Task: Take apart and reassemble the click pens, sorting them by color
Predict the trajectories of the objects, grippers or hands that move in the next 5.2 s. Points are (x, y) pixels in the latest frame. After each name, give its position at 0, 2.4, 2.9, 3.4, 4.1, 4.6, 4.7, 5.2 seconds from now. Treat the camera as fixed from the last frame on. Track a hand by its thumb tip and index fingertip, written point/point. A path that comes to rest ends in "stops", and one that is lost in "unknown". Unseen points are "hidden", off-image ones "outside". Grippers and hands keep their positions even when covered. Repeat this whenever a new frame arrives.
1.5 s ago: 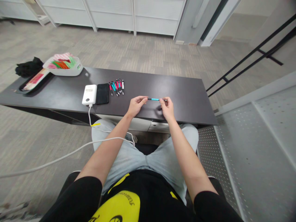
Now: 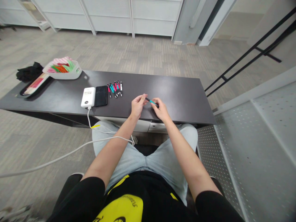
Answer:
teal click pen barrel: (153, 103) (151, 104) (151, 103) (152, 103) (158, 103) stops
black pen grip section: (148, 99) (146, 99) (145, 97) (146, 96) (141, 90) (141, 97) stops
left hand: (145, 95)/(147, 96) (151, 96)/(147, 100) (150, 95)/(146, 100) (149, 95)/(146, 99) (141, 85)/(138, 85) (142, 95)/(141, 93) (143, 99)/(143, 93) (145, 99)/(144, 98)
right hand: (150, 103)/(151, 103) (148, 102)/(151, 107) (145, 103)/(148, 104) (147, 101)/(149, 104) (154, 101)/(155, 103) (157, 100)/(158, 102) stops

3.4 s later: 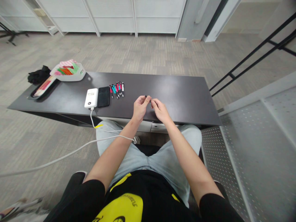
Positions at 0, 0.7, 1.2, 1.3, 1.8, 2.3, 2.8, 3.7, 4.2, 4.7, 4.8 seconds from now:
teal click pen barrel: (153, 103) (160, 103) (162, 103) stops
black pen grip section: (147, 97) (142, 91) (142, 97) stops
white ink refill: hidden (155, 99) (159, 98) (159, 98) (158, 98) (158, 99) (156, 101) (157, 99) (157, 100) (149, 97) (149, 98)
left hand: (150, 95)/(147, 99) (142, 85)/(140, 86) (144, 95)/(142, 93) (145, 99)/(144, 94) (147, 99)/(145, 98) (146, 102)/(144, 97) (154, 98)/(153, 99) (148, 97)/(145, 98) (155, 100)/(155, 101) (149, 90)/(147, 93) (150, 92)/(147, 94)
right hand: (148, 101)/(150, 104) (155, 101)/(157, 103) (158, 100)/(160, 102) stops

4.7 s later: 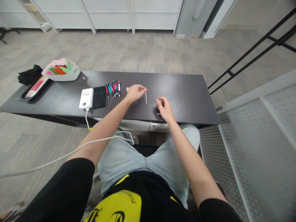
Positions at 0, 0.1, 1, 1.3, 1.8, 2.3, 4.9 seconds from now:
teal click pen barrel: (160, 104) (160, 104) (157, 98) (156, 97) (151, 95) (152, 96) (152, 98)
left hand: (146, 90)/(144, 92) (147, 91)/(145, 94) (134, 96)/(134, 96) (130, 101)/(130, 98) (132, 101)/(132, 98) stops

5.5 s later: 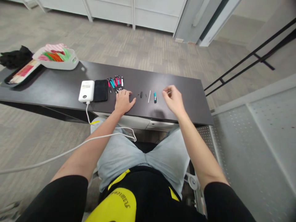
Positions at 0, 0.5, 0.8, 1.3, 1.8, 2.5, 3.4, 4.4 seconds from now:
teal click pen barrel: (155, 97) (158, 91) (167, 95) (167, 96) (164, 97) (154, 100) (154, 98) (153, 98)
white ink refill: (149, 96) (149, 96) (149, 96) (153, 99) (150, 95) (146, 90) (148, 89) (151, 90)
left hand: (135, 99)/(133, 95) (134, 98)/(134, 95) (147, 101)/(147, 101) (150, 102)/(150, 104) (149, 104)/(147, 102) (150, 96)/(148, 95) (154, 92)/(151, 92) (155, 91)/(151, 93)
right hand: (158, 93)/(158, 93) (157, 91)/(160, 94) (164, 93)/(168, 96) (165, 94)/(169, 96) (161, 97)/(164, 97) (152, 102)/(154, 102) stops

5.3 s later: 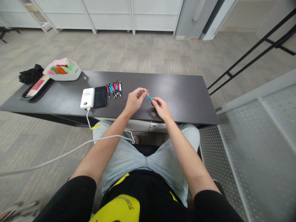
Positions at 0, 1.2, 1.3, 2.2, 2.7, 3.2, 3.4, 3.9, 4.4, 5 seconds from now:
white ink refill: (148, 94) (157, 90) (157, 90) (146, 93) (144, 94) (146, 95) (147, 95) (145, 92) (148, 94) (152, 91)
small pen spring: hidden hidden hidden (140, 86) (139, 87) (143, 91) (144, 90) hidden hidden hidden
left hand: (150, 92)/(147, 93) (144, 96)/(142, 94) (146, 98)/(142, 96) (140, 86)/(136, 85) (140, 87)/(136, 86) (144, 90)/(139, 89) (148, 94)/(143, 92) (149, 92)/(145, 94) (152, 94)/(146, 96) (138, 97)/(135, 93)

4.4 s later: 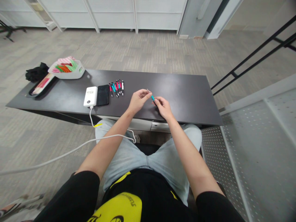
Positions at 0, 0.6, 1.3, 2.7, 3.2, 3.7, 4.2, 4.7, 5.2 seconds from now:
black pen grip section: (141, 97) (141, 97) (139, 95) (144, 100) stops
left hand: (154, 94)/(149, 95) (140, 96)/(137, 93) (141, 93)/(136, 92) (144, 98)/(139, 96) (147, 98)/(141, 99) (146, 99)/(142, 99) stops
right hand: (151, 99)/(153, 101) (152, 97)/(156, 99) (151, 100)/(154, 101) (149, 104)/(150, 105) (149, 104)/(152, 103) (148, 102)/(151, 106) (148, 103)/(151, 106) (147, 103)/(150, 105) (148, 103)/(150, 108)

